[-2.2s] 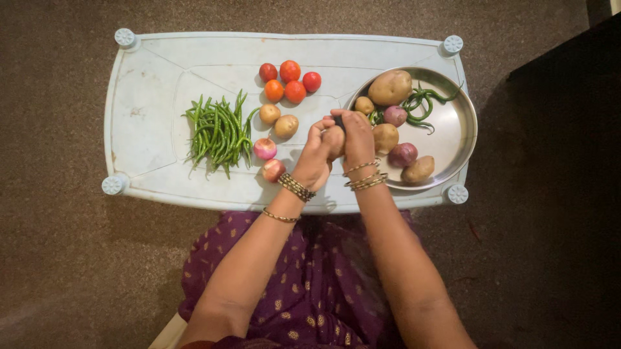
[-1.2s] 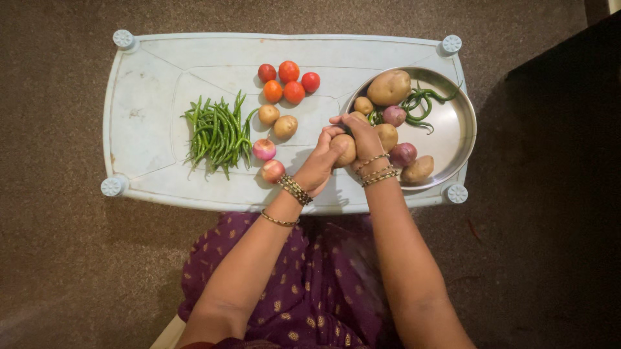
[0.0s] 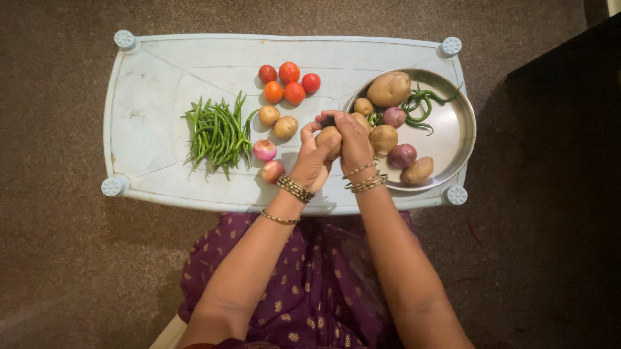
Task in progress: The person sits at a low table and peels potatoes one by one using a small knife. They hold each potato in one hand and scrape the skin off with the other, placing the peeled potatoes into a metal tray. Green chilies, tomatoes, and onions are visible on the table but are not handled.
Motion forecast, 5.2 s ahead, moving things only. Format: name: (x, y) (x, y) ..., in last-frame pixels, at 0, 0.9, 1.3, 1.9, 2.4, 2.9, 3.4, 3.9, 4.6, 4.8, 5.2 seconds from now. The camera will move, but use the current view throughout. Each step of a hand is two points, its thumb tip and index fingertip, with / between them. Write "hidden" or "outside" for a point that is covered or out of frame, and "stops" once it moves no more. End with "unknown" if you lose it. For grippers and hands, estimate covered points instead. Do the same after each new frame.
brown potato: (329, 142) (333, 142) (328, 143) (329, 143) (330, 142) (304, 124) (335, 144) (323, 147) (326, 143) stops
small black cloth: (329, 122) (332, 119) (327, 118) (330, 120) (333, 122) (302, 130) (340, 124) (324, 120) (328, 113) (329, 116) (330, 121)
left hand: (332, 137)/(321, 126) (338, 136)/(337, 126) (326, 131)/(328, 121) (305, 124)/(326, 122) (329, 136)/(325, 124) (289, 120)/(306, 115) (327, 132)/(336, 126) (318, 131)/(325, 125) (291, 123)/(321, 115) (306, 126)/(329, 118) (339, 143)/(326, 122)
right hand: (340, 116)/(325, 115) (343, 114)/(330, 114) (334, 115)/(325, 108) (314, 130)/(312, 115) (342, 115)/(326, 115) (300, 137)/(297, 116) (346, 111)/(334, 110) (331, 118)/(325, 117) (307, 132)/(304, 118) (317, 128)/(313, 116) (338, 116)/(325, 116)

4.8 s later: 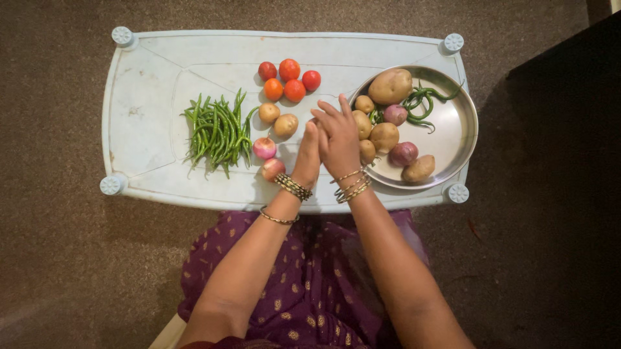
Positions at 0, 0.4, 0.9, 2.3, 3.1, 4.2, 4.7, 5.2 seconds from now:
brown potato: (328, 141) (330, 139) (298, 124) hidden (340, 141) (335, 153) (331, 157) (335, 147)
small black cloth: (330, 114) (331, 119) (305, 129) hidden (355, 130) (350, 143) (346, 147) (352, 137)
left hand: (307, 125)/(330, 116) (340, 141)/(327, 120) (287, 118)/(301, 110) (291, 120)/(321, 114) outside outside outside (425, 323)/(438, 302)
right hand: (318, 127)/(314, 114) (339, 114)/(326, 114) (301, 141)/(305, 111) (307, 131)/(305, 122) (343, 131)/(345, 123) (338, 144)/(341, 135) (334, 148)/(335, 138) (338, 140)/(340, 126)

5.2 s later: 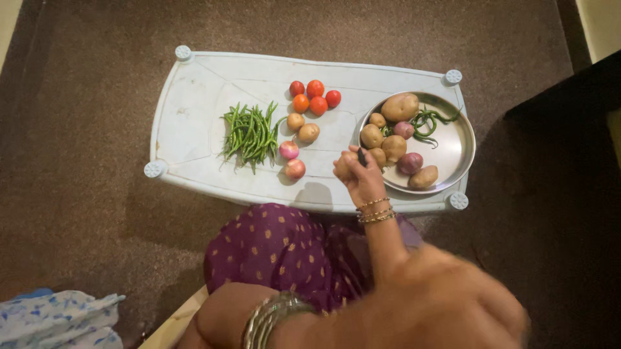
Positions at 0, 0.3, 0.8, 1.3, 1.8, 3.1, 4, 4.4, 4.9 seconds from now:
brown potato: (346, 166) (342, 151) (331, 155) (332, 156) (330, 158) (333, 151) stops
small black cloth: (362, 157) (352, 144) (351, 148) (335, 139) (352, 140) (340, 135) (337, 144) (340, 143) (345, 134)
left hand: (429, 287)/(440, 258) (325, 132)/(322, 128) (332, 149)/(331, 145) (329, 145)/(332, 141) (329, 146)/(328, 146) (311, 135)/(335, 135) (322, 142)/(331, 140) (320, 143)/(327, 140) (316, 137)/(333, 138)
right hand: (349, 158)/(351, 148) (339, 148)/(343, 135) (346, 153)/(350, 135) (338, 144)/(336, 137) (357, 136)/(356, 131) (343, 140)/(337, 136) (337, 147)/(340, 139) (340, 149)/(341, 143) (347, 141)/(349, 132)

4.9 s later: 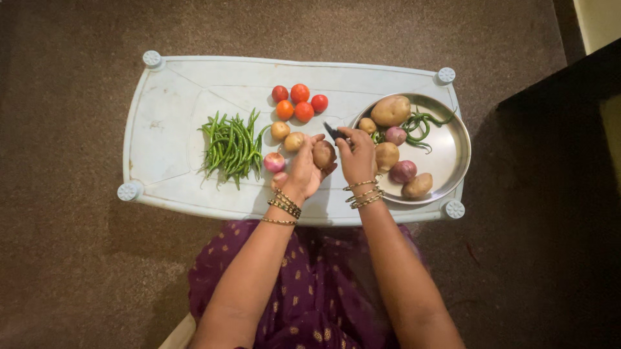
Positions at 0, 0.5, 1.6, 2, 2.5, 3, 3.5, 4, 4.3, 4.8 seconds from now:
brown potato: (323, 154) hidden (315, 158) (319, 156) (325, 154) (310, 142) (318, 147) (321, 157) (316, 160) (301, 151)
small black cloth: (336, 134) (308, 146) (314, 144) (315, 145) (334, 141) (311, 148) (337, 149) (340, 146) (332, 146) (311, 133)
left hand: (306, 137)/(324, 136) (281, 131)/(304, 130) (311, 140)/(310, 134) (295, 133)/(313, 133) (321, 146)/(318, 138) (295, 136)/(307, 131) (305, 135)/(316, 130) (313, 138)/(323, 142) (321, 146)/(321, 144) (300, 133)/(301, 129)
right hand: (339, 141)/(340, 131) (310, 166)/(305, 157) (319, 151)/(317, 142) (314, 160)/(308, 149) (338, 139)/(338, 140) (312, 161)/(310, 156) (343, 146)/(339, 134) (345, 151)/(344, 129) (331, 164)/(337, 127) (344, 155)/(342, 141)

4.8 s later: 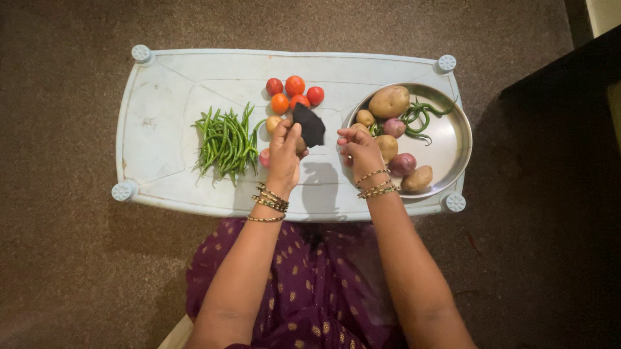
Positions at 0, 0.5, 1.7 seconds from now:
brown potato: (299, 144) (299, 144) (309, 159)
small black cloth: (309, 125) (318, 136) (324, 135)
left hand: (297, 126)/(298, 122) (300, 131)/(298, 125) (302, 130)/(310, 145)

